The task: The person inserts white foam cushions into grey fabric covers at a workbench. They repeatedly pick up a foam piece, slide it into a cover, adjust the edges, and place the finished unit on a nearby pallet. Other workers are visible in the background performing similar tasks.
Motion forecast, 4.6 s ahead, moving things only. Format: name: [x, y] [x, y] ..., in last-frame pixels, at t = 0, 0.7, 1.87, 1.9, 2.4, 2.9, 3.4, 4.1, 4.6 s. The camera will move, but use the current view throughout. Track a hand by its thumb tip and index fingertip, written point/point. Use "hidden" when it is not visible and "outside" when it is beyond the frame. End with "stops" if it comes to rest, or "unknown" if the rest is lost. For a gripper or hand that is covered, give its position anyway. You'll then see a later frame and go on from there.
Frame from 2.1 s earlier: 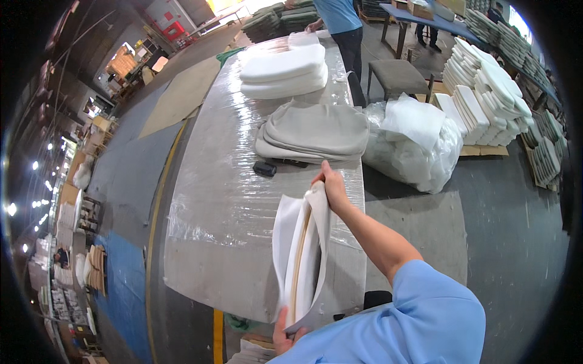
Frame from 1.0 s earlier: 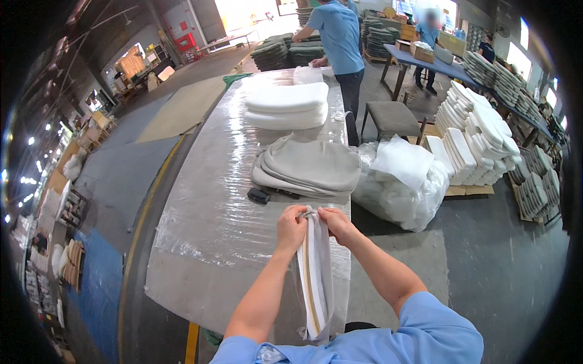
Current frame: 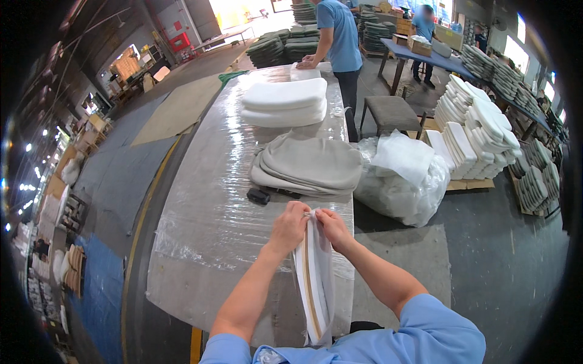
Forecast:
foam cushion in grey fabric cover: [313, 276] [317, 277] [300, 278] [301, 279] [287, 267] [284, 281] [276, 277] [257, 320] [263, 329]
left hand: [306, 217]/[306, 211] [303, 215]/[304, 213] [270, 245]/[273, 244] [272, 247]/[280, 246] [239, 267]/[261, 231] [265, 261]/[239, 238] [270, 289]/[234, 259] outside/[199, 351] outside
right hand: [315, 210]/[311, 217] [306, 224]/[315, 233] [301, 212]/[291, 218] [303, 210]/[293, 216] [290, 199]/[291, 188] [251, 197]/[247, 213] [279, 227]/[260, 235] [293, 266]/[289, 270] [298, 280]/[298, 288]

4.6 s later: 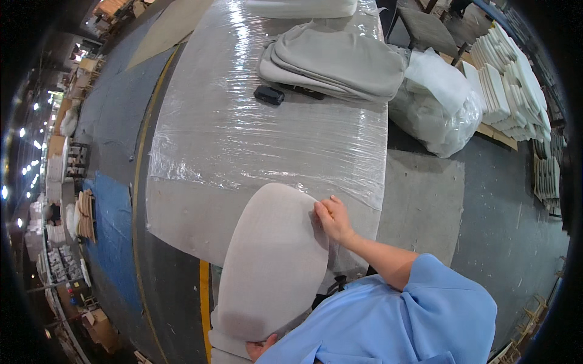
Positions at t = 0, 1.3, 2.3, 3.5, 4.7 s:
foam cushion in grey fabric cover: [273, 262] [300, 227] [342, 230] [332, 257] [347, 263]
left hand: [260, 331]/[252, 320] [312, 286]/[325, 281] [326, 187]/[310, 171] [262, 288]/[270, 281] [312, 237]/[305, 243]
right hand: [318, 203]/[316, 211] [292, 147]/[280, 127] [300, 154]/[299, 152] [393, 205]/[382, 212] [353, 198]/[357, 200]

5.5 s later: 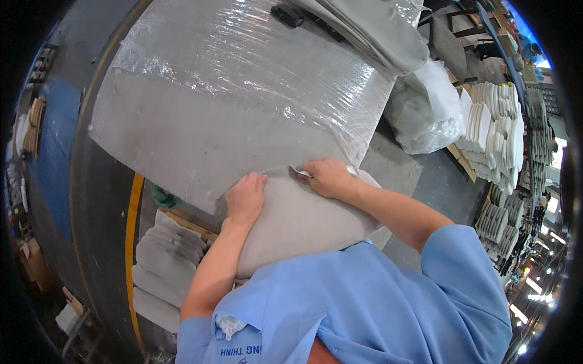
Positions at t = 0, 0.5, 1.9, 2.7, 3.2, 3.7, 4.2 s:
foam cushion in grey fabric cover: [296, 218] [304, 209] [320, 191] [300, 204] [295, 201] [306, 200] [303, 202]
left hand: [265, 177]/[257, 185] [233, 205]/[211, 190] [281, 167]/[277, 161] [273, 174]/[268, 167] [262, 171]/[255, 164] [302, 222]/[299, 220] [279, 187]/[273, 182]
right hand: [303, 179]/[304, 174] [354, 169]/[364, 149] [301, 243]/[281, 226] [280, 172]/[284, 167] [280, 173]/[278, 156] [291, 225]/[288, 202] [337, 186]/[347, 177]

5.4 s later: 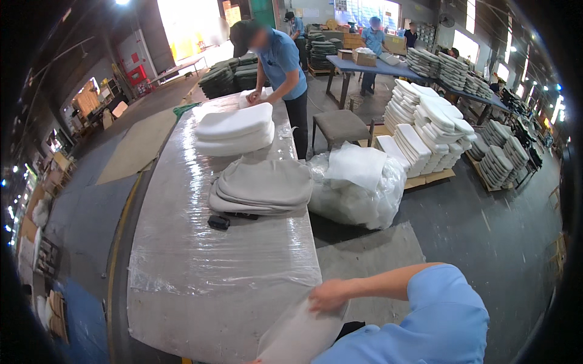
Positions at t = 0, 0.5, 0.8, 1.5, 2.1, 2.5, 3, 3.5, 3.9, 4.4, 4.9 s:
foam cushion in grey fabric cover: [299, 335] [307, 340] [305, 342] [299, 341] [265, 344] [289, 328] [304, 342] [304, 349] [307, 350] [305, 346] [297, 349]
left hand: [262, 363]/[262, 361] [300, 346]/[289, 337] [291, 341]/[285, 334] outside/[274, 360] [244, 362]/[209, 356] [235, 324]/[241, 324] [274, 338]/[268, 334] [280, 331]/[277, 333] [277, 331]/[274, 336] [266, 342]/[262, 348] outside
right hand: [311, 312]/[316, 302] [305, 342]/[301, 327] [298, 337]/[297, 327] [285, 334]/[273, 319] [286, 348]/[270, 326] [307, 343]/[307, 326] [340, 362]/[339, 362] [287, 326]/[292, 323] [283, 323]/[288, 322] [299, 315]/[305, 312] [325, 325]/[322, 320]

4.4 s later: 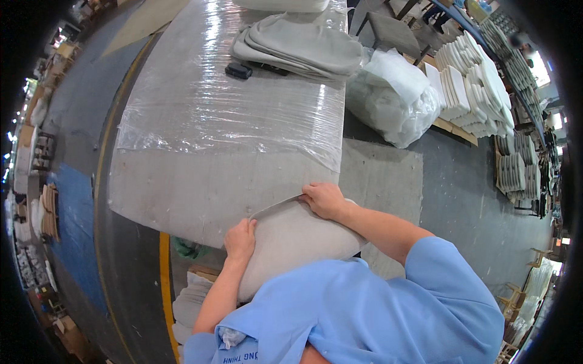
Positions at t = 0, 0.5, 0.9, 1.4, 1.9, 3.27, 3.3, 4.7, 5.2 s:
foam cushion in grey fabric cover: [296, 237] [291, 239] [286, 243] [297, 241] [299, 244] [304, 121] [317, 128] [305, 232] [298, 232]
left hand: [255, 221]/[248, 229] [243, 256]/[244, 251] [252, 261]/[250, 251] [290, 267]/[287, 247] [290, 248]/[283, 229] [249, 240]/[226, 214] [244, 239]/[225, 213] [282, 214]/[276, 205] [270, 206]/[268, 206]
right hand: [300, 197]/[307, 196] [332, 218]/[329, 210] [332, 209]/[332, 210] [318, 251]/[317, 229] unknown

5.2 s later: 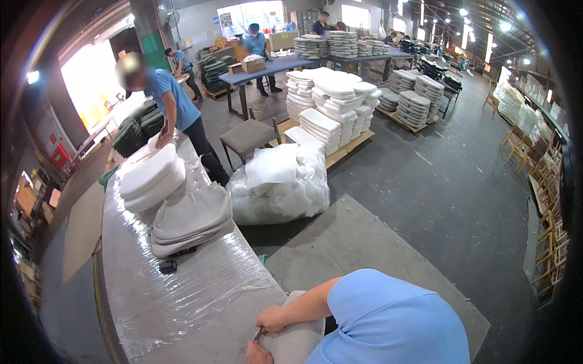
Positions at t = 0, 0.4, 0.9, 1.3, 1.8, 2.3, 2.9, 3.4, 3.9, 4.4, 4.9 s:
right hand: [264, 333]/[265, 329] [264, 332]/[266, 328] [265, 330]/[266, 327] [265, 331]/[266, 327] [264, 331]/[267, 326] [264, 331]/[267, 327] [264, 331]/[266, 326] [265, 331]/[266, 327] [258, 328]/[256, 326] [288, 363]/[281, 352] [277, 358]/[276, 351]

